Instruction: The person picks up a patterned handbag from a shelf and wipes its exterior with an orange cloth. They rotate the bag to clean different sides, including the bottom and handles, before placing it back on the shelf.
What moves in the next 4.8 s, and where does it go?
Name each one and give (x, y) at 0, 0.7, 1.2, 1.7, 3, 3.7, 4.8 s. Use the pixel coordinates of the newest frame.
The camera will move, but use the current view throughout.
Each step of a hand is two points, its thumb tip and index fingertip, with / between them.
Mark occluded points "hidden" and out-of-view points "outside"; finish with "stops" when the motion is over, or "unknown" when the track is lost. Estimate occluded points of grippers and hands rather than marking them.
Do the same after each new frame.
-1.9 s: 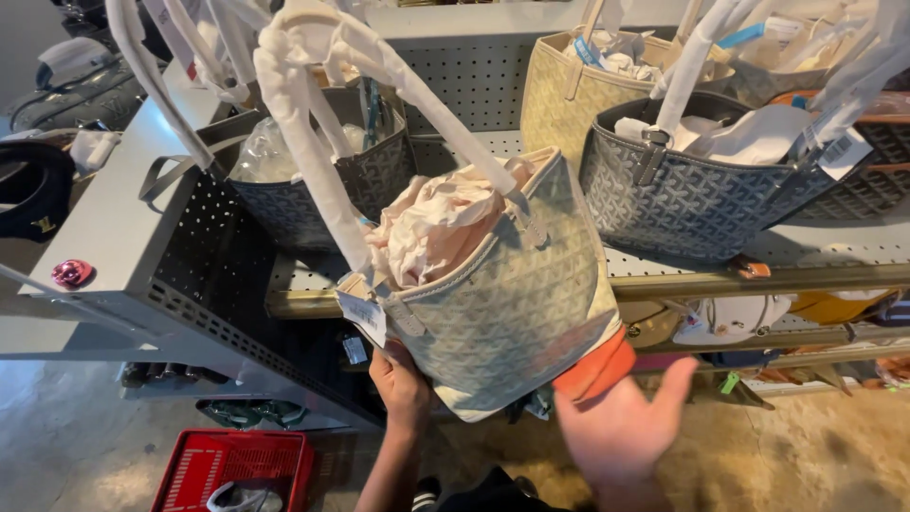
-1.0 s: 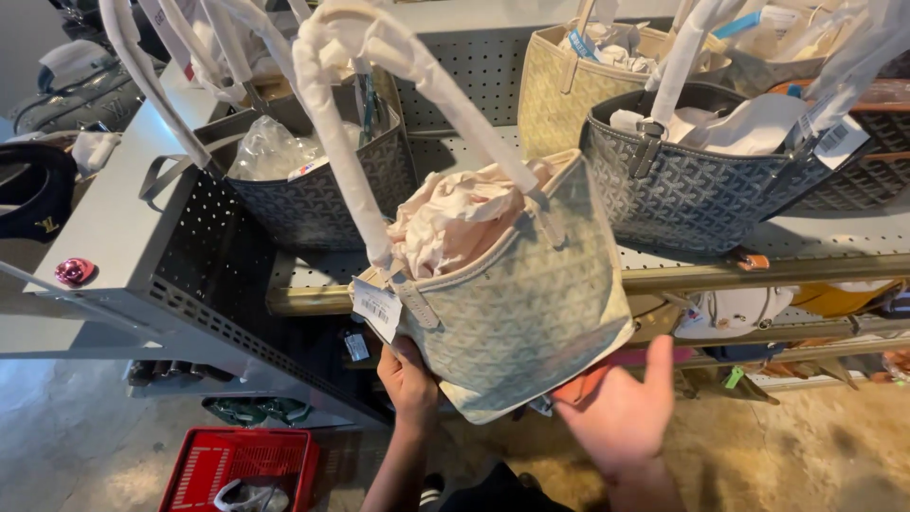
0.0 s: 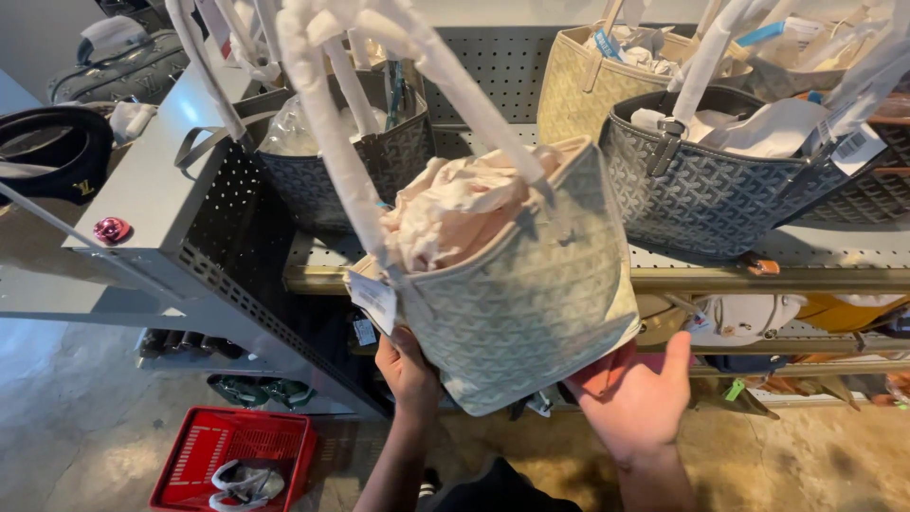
cream patterned tote bag with pink paper stuffing: (505, 282) (517, 285) (511, 283) (528, 289) (526, 276) (533, 278) (523, 273)
orange cloth: (604, 370) (517, 421) (533, 411) (549, 410) (614, 370) (566, 402) (614, 358)
left hand: (396, 333)/(417, 315) (402, 322)/(418, 298) (395, 321)/(414, 305) (421, 321)/(432, 300) (446, 347)/(443, 320) (443, 345)/(448, 328) (431, 340)/(438, 353)
right hand: (682, 330)/(602, 301) (614, 369)/(522, 335) (626, 361)/(545, 320) (631, 361)/(546, 330) (676, 337)/(603, 301) (634, 347)/(572, 327) (720, 332)/(606, 288)

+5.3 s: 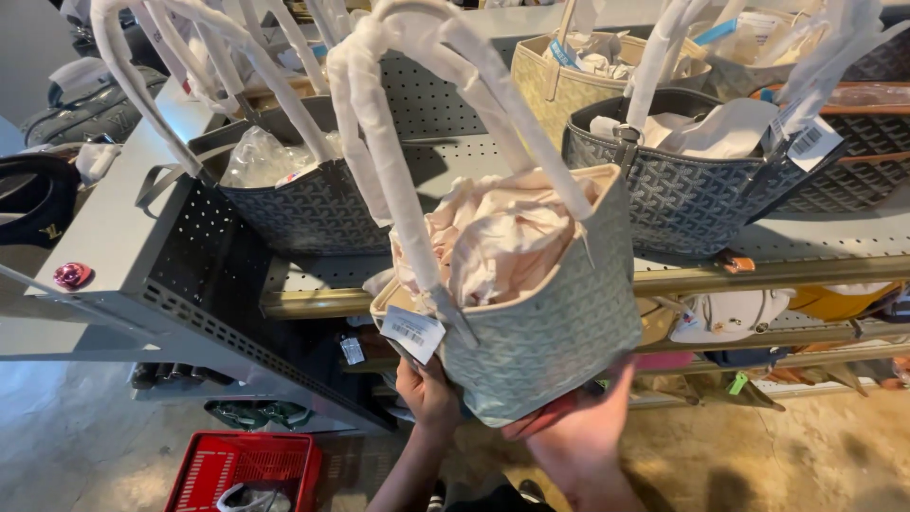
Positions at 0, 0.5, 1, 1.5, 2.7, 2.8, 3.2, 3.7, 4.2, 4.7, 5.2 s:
cream patterned tote bag with pink paper stuffing: (519, 299) (509, 307) (519, 304) (527, 315) (534, 274) (530, 269) (513, 282) (540, 331) (588, 335) (510, 304) (499, 305)
orange cloth: (547, 415) (707, 357) (658, 273) (671, 298) (512, 340) (504, 353) (638, 307) (687, 385) (720, 382) (577, 436) (507, 439)
left hand: (423, 359)/(426, 340) (396, 356)/(406, 330) (408, 351)/(421, 332) (417, 320)/(432, 300) (426, 321)/(446, 303) (427, 326)/(449, 319) (393, 333)/(424, 340) (392, 329)/(418, 327) (450, 321)/(425, 280) (513, 511)/(445, 332) (464, 466)/(400, 303)
right hand: (629, 348)/(546, 309) (705, 374)/(743, 362) (652, 307)/(683, 232) (642, 294)/(685, 274) (474, 400)/(464, 373) (477, 404)/(465, 377) (641, 323)/(664, 268) (695, 359)/(674, 310) (717, 361)/(707, 376) (553, 477)/(568, 458) (522, 490)/(510, 451)

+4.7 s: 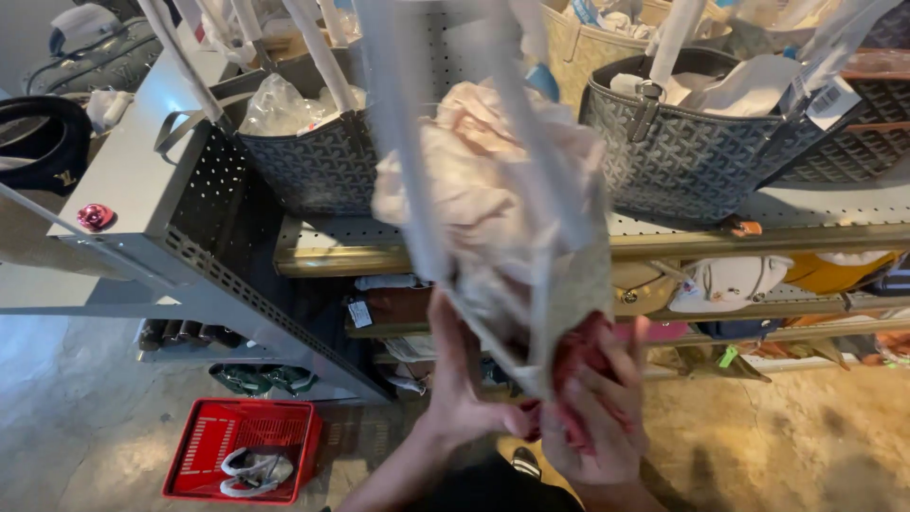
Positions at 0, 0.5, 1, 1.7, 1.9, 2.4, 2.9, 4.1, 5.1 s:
cream patterned tote bag with pink paper stuffing: (512, 249) (501, 250) (505, 280) (517, 282) (510, 281) (518, 271) (497, 267) (517, 323) (471, 398)
orange cloth: (576, 373) (508, 377) (615, 315) (634, 314) (636, 311) (665, 320) (592, 271) (592, 319) (546, 424)
left hand: (515, 437)/(447, 279) (468, 399)/(403, 252) (414, 333)/(441, 289) (403, 301)/(449, 274) (406, 287)/(457, 263) (428, 267)/(475, 256) (392, 269)/(407, 263) (413, 342)/(428, 340) (366, 399)/(382, 398)
right hand: (552, 411)/(567, 393) (523, 423)/(511, 388) (604, 332)/(624, 305) (613, 320)/(662, 292) (638, 341)/(645, 302) (654, 341)/(661, 319) (601, 276)/(605, 251) (574, 368)/(593, 304) (523, 468)/(543, 400)

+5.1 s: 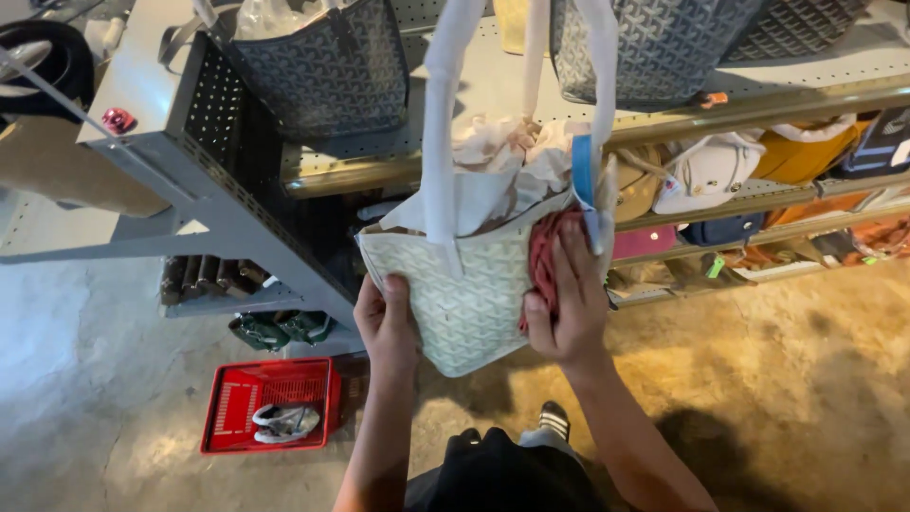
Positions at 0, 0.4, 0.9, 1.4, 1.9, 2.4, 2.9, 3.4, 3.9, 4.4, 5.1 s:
cream patterned tote bag with pink paper stuffing: (481, 270) (511, 241) (536, 226) (514, 203) (493, 193) (498, 198) (479, 189) (500, 197) (491, 196) (502, 186) (475, 194)
orange cloth: (550, 263) (590, 245) (592, 223) (477, 253) (489, 239) (563, 181) (550, 184) (569, 173) (541, 191) (469, 226) (562, 192)
left hand: (385, 276)/(400, 277) (422, 263)/(437, 265) (458, 262)/(478, 268) (421, 250)/(432, 255) (426, 223)/(438, 248) (419, 219)/(441, 223) (395, 223)/(416, 221) (421, 216)/(436, 226) (416, 221)/(433, 210) (408, 226)/(427, 228) (388, 225)/(410, 222)
right hand: (533, 302)/(547, 244) (557, 292)/(589, 229) (562, 286)/(569, 242) (463, 312)/(445, 270) (460, 299)/(458, 249) (543, 234)/(542, 194) (541, 219)/(561, 154) (541, 226)/(564, 168) (519, 245)/(532, 205) (456, 280)/(437, 251) (551, 237)/(565, 190)

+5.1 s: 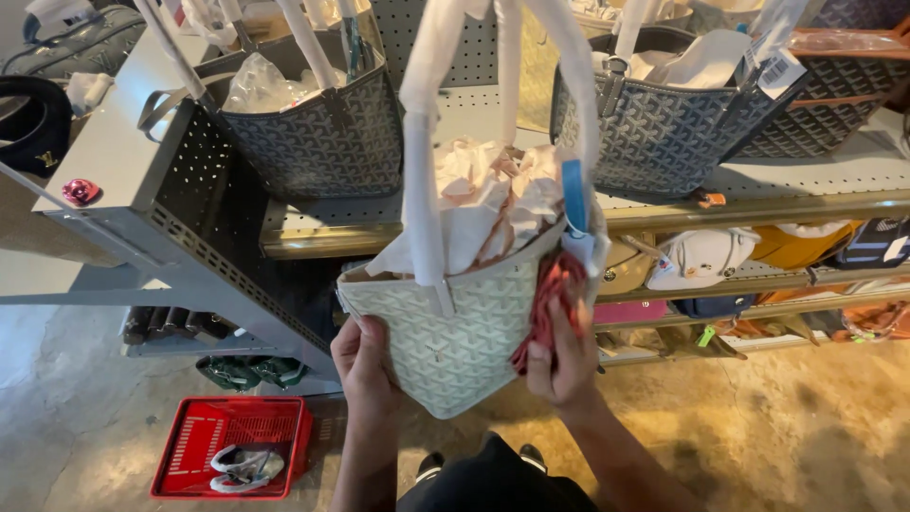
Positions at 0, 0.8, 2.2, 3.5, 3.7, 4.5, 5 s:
cream patterned tote bag with pink paper stuffing: (462, 292) (483, 290) (522, 188) (488, 93) (485, 88) (481, 58) (475, 32)
orange cloth: (552, 302) (486, 352) hidden (559, 169) (554, 162) (522, 169) (520, 135)
left hand: (367, 321)/(391, 314) (392, 340)/(413, 322) (522, 298)/(535, 272) (469, 187)/(446, 137) (464, 166)/(437, 129) (475, 130)/(435, 105) (467, 124)/(432, 76)
right hand: (538, 347)/(555, 301) (458, 405)/(444, 379) (573, 244)/(569, 228) (543, 103)/(543, 102) (533, 107)/(537, 108) (526, 128)/(539, 110) (522, 100)/(542, 83)

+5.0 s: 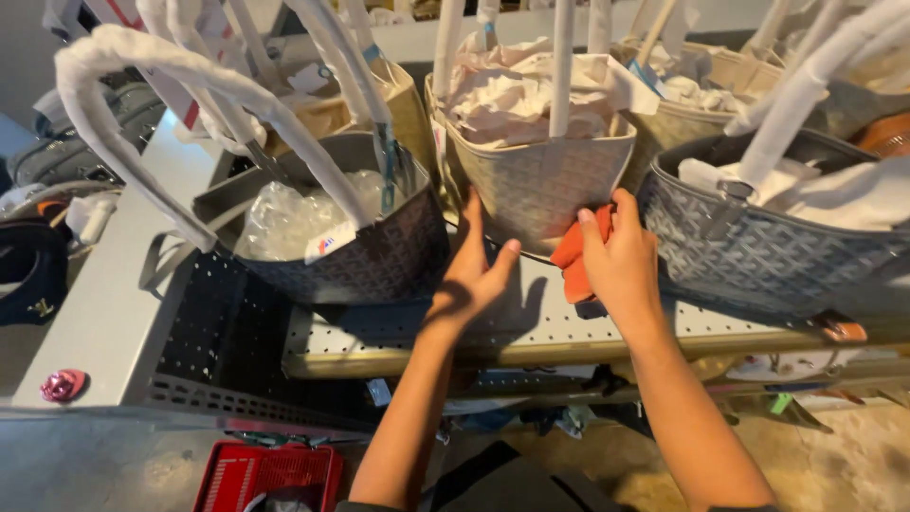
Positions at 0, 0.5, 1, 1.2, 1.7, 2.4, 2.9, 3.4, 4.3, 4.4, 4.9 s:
cream patterned tote bag with pink paper stuffing: (533, 159) (519, 135) (505, 131) (508, 134) (512, 133) (526, 155) (526, 155) (526, 155) hidden hidden hidden
orange cloth: (580, 253) (569, 223) (551, 204) (553, 196) (562, 233) (579, 303) (543, 350) (477, 467) outside outside outside
left hand: (517, 243)/(475, 183) (521, 223)/(468, 164) (525, 222)/(469, 168) (521, 227)/(475, 171) (518, 221)/(480, 164) (565, 320)/(558, 267) (538, 367)/(501, 322) (477, 477)/(421, 438) outside outside outside
right hand: (585, 216)/(609, 191) (588, 190)/(596, 167) (560, 165)/(572, 138) (562, 153)/(577, 123) (551, 210)/(566, 181) (585, 306)/(579, 254) (566, 374)/(574, 317) (502, 472)/(489, 451) outside outside outside

